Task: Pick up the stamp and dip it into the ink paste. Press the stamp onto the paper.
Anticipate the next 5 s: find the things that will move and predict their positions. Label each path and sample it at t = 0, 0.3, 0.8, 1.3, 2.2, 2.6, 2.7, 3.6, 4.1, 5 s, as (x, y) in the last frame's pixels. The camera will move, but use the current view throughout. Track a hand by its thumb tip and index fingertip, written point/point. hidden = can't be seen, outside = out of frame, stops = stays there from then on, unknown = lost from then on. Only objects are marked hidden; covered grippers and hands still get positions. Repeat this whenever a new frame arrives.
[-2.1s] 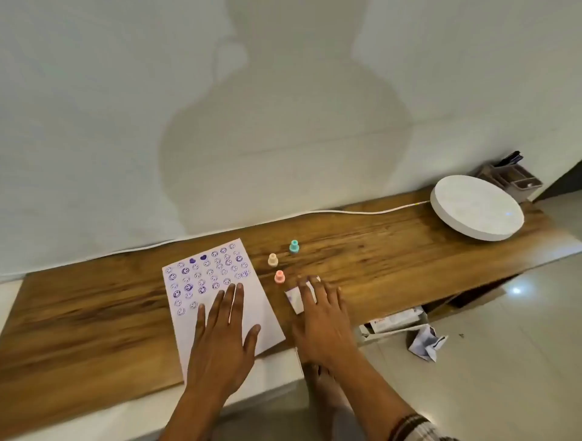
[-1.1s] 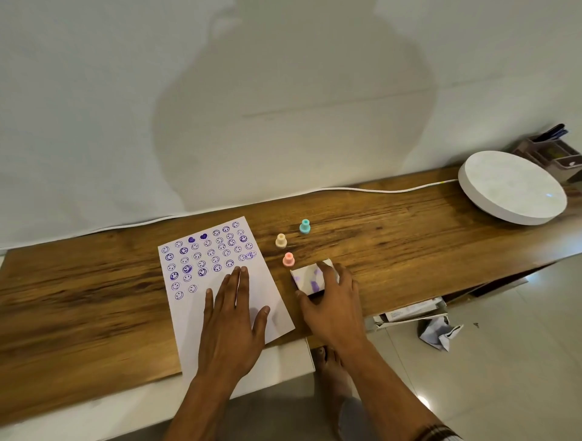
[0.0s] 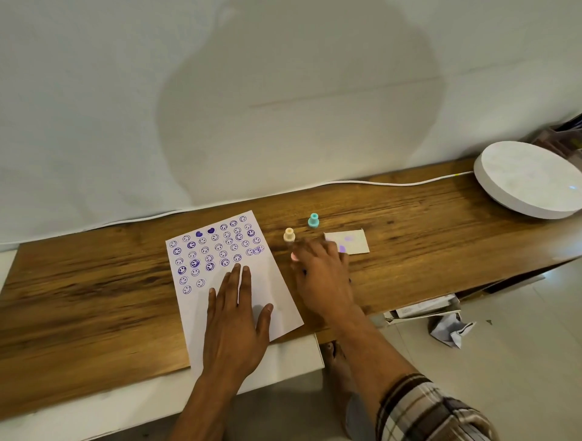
pink stamp: (296, 256) (291, 265) (276, 301) (275, 282) (310, 276) (310, 277) (309, 277) (208, 276) (205, 280) (274, 301)
small pink stamp cap: (288, 263) (283, 266) (266, 302) (250, 289) (232, 287) (233, 292) (236, 297) (222, 324) (222, 326) (232, 306)
left hand: (270, 303)/(243, 268) (265, 298)/(247, 268) (263, 312)/(263, 292) (249, 297)/(251, 288) (234, 296)/(231, 286) (236, 299)/(231, 291) (237, 304)/(232, 294) (219, 337)/(210, 317) (218, 333)/(207, 312) (232, 315)/(229, 303)
right hand: (296, 268)/(294, 251) (287, 267)/(285, 261) (274, 307)/(275, 292) (277, 287)/(276, 276) (310, 293)/(310, 268) (312, 292)/(307, 269) (312, 291)/(308, 269) (219, 273)/(208, 266) (221, 282)/(208, 270) (273, 305)/(279, 293)

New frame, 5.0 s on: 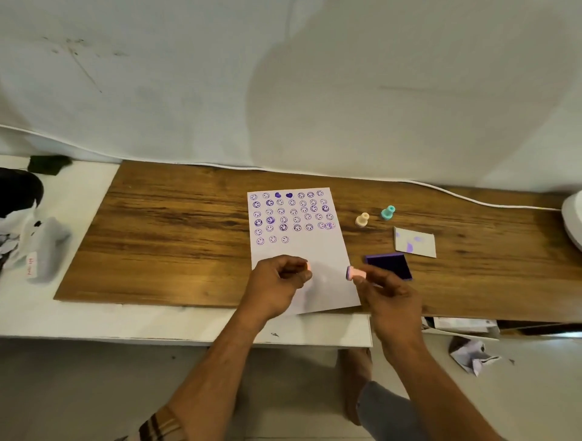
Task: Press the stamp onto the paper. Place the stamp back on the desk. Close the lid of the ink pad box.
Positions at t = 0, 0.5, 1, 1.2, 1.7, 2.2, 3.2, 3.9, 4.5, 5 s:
white ink-stained ink pad lid: (415, 243) (415, 243) (415, 243) (415, 243) (415, 243) (412, 238) (387, 267) (363, 273) (375, 270) (378, 268)
purple ink pad base: (388, 266) (388, 266) (388, 266) (388, 266) (388, 266) (388, 266) (388, 266) (347, 265) (357, 265) (360, 262)
pink stamp: (356, 273) (343, 270) (341, 273) (347, 269) (368, 241) stops
small pink stamp cap: (307, 266) (330, 269) (334, 273) (336, 270) (364, 243) stops
left hand: (308, 274)/(308, 263) (331, 275)/(331, 264) (331, 273)/(335, 272) (332, 270)/(335, 262) (317, 262)/(313, 247) (301, 250)/(295, 237) (308, 250)/(303, 236) (329, 257)/(344, 262) (342, 263)/(352, 261) (341, 258)/(352, 260)
right hand: (356, 276)/(360, 267) (346, 276)/(349, 261) (350, 278)/(345, 264) (349, 275)/(350, 260) (369, 241)/(370, 237) (394, 235)/(437, 226) (364, 268)/(409, 248) (335, 291)/(365, 242) (341, 289)/(367, 238) (344, 287)/(372, 237)

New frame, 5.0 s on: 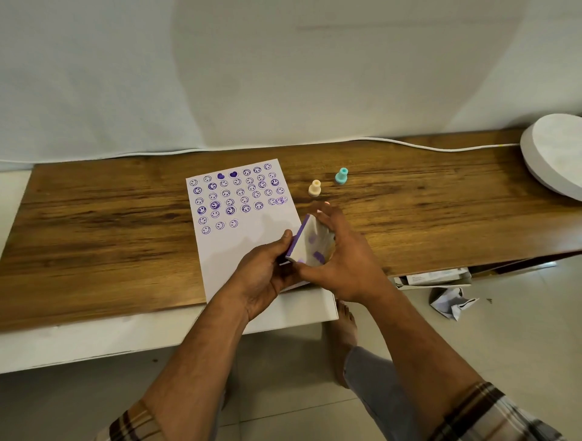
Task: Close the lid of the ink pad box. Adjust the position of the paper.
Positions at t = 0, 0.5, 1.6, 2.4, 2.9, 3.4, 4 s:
white ink-stained ink pad lid: (314, 242) (353, 234) (356, 230) stops
purple ink pad base: (299, 237) (349, 227) (346, 218) (346, 218) (346, 218) (346, 218) hidden
white paper with purple stamp marks: (249, 225) (249, 225) (248, 229) (253, 202) (254, 201) (255, 208) (255, 228)
left hand: (289, 234)/(302, 235) (239, 230)/(240, 223) (215, 245)/(214, 232) (214, 229)/(210, 220) (214, 229)/(211, 220) (215, 232)/(207, 220) (219, 240)/(202, 220)
right hand: (292, 265)/(316, 207) (335, 248)/(370, 213) (280, 258)/(293, 231) (309, 225)/(312, 222) (312, 223)/(313, 218) (310, 224)/(313, 217) (284, 218)/(310, 174)

